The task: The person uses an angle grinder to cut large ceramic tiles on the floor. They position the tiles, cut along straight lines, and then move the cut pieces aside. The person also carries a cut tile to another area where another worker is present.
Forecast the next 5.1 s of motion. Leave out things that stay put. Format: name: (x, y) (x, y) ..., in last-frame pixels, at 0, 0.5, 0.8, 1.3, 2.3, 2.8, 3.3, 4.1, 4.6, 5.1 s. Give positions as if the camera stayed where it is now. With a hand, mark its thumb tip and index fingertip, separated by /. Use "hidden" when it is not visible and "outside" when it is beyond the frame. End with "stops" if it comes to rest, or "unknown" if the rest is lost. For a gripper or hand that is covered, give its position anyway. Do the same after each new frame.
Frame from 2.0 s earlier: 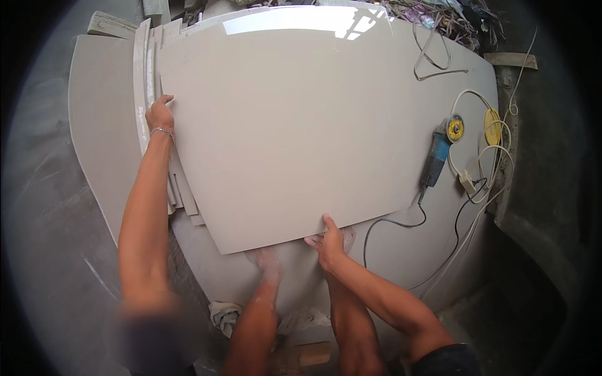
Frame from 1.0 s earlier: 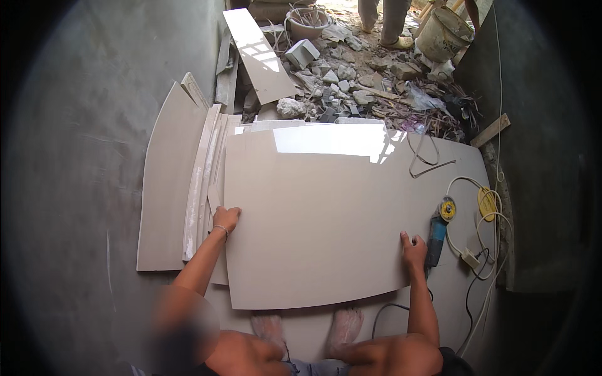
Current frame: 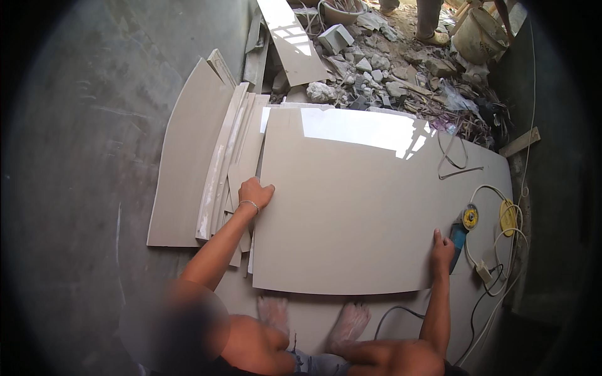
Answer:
teal corded angle grinder: (460, 234) (460, 234) (460, 234) (460, 234) (460, 234) (460, 234) (456, 239) (480, 225) (269, 186) (252, 192)
left hand: (270, 188)/(258, 189) (262, 188)/(250, 182) (248, 193)/(235, 193) (251, 198)/(231, 188) (261, 205)/(248, 207) (277, 273)/(256, 264) (272, 282)/(256, 264) (356, 298)/(372, 270) (301, 255)/(294, 226) (287, 240)/(269, 223)
right hand: (437, 229)/(441, 249) (431, 222)/(435, 241) (435, 219)/(437, 238) (430, 245)/(443, 246) (436, 216)/(437, 241) (443, 210)/(446, 234) (450, 245)/(450, 252) (483, 248)/(479, 256) (258, 205)/(277, 202) (234, 203)/(260, 205)

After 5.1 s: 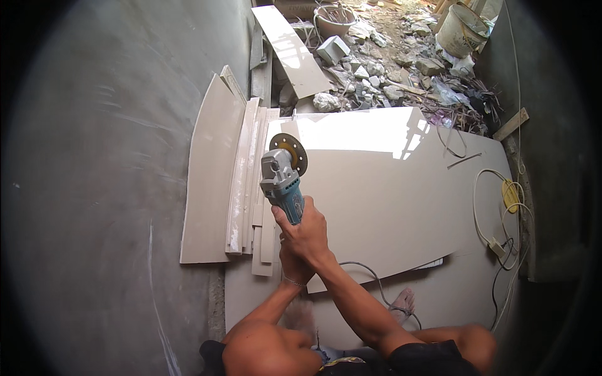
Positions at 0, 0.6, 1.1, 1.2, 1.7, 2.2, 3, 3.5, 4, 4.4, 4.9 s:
teal corded angle grinder: (289, 197) (282, 191) (271, 186) (274, 179) (298, 143) (287, 129) stops
left hand: (321, 241)/(302, 227) (319, 234)/(296, 221) (304, 226)/(295, 215) (314, 225)/(296, 210) (283, 171)/(287, 171) (294, 138)/(290, 143) stops
right hand: (274, 209)/(295, 210) (274, 203)/(294, 204) (255, 197)/(280, 198) (259, 197)/(282, 192) (287, 171)/(307, 164) (284, 153)/(294, 150) stops

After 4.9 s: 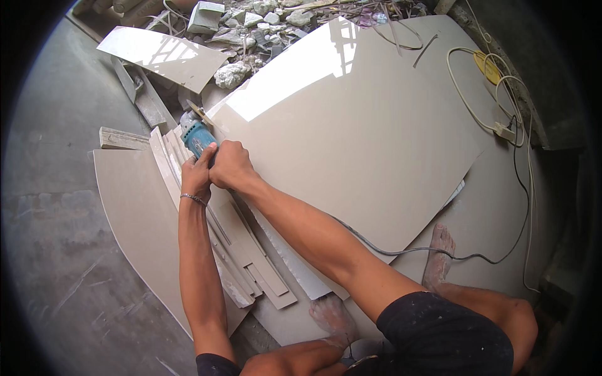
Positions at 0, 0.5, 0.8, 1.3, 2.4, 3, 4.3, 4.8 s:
left hand: (213, 143)/(215, 151) (213, 143)/(215, 151) (214, 143)/(215, 152) (214, 145)/(218, 152) (217, 147)/(219, 155) (219, 148)/(221, 156) stops
right hand: (218, 168)/(224, 161) (216, 167)/(225, 160) (218, 169)/(225, 162) (219, 170)/(226, 162) (222, 175)/(228, 166) (224, 177)/(230, 167) stops

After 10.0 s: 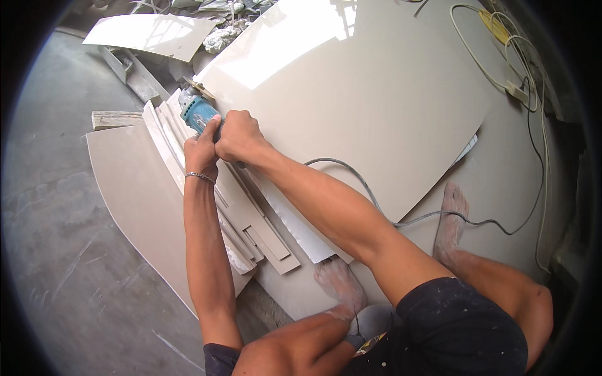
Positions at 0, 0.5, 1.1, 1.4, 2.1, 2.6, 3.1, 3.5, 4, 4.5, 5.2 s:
teal corded angle grinder: (200, 115) (195, 109) stops
left hand: (217, 117)/(220, 126) (210, 110)/(213, 120) (204, 106)/(209, 114) (204, 105)/(209, 113) (206, 106)/(211, 115) (205, 106)/(210, 115) (205, 105)/(210, 114) (205, 105)/(209, 114) (205, 105)/(209, 114) (207, 107)/(211, 115) (208, 108)/(213, 118)
right hand: (224, 148)/(231, 137) (217, 140)/(224, 128) (210, 135)/(218, 123) (209, 135)/(217, 121) (212, 137)/(221, 123) (211, 136)/(220, 122) (210, 135)/(219, 122) (210, 134)/(218, 120) (210, 134)/(218, 121) (212, 137)/(221, 123) (214, 137)/(222, 125)

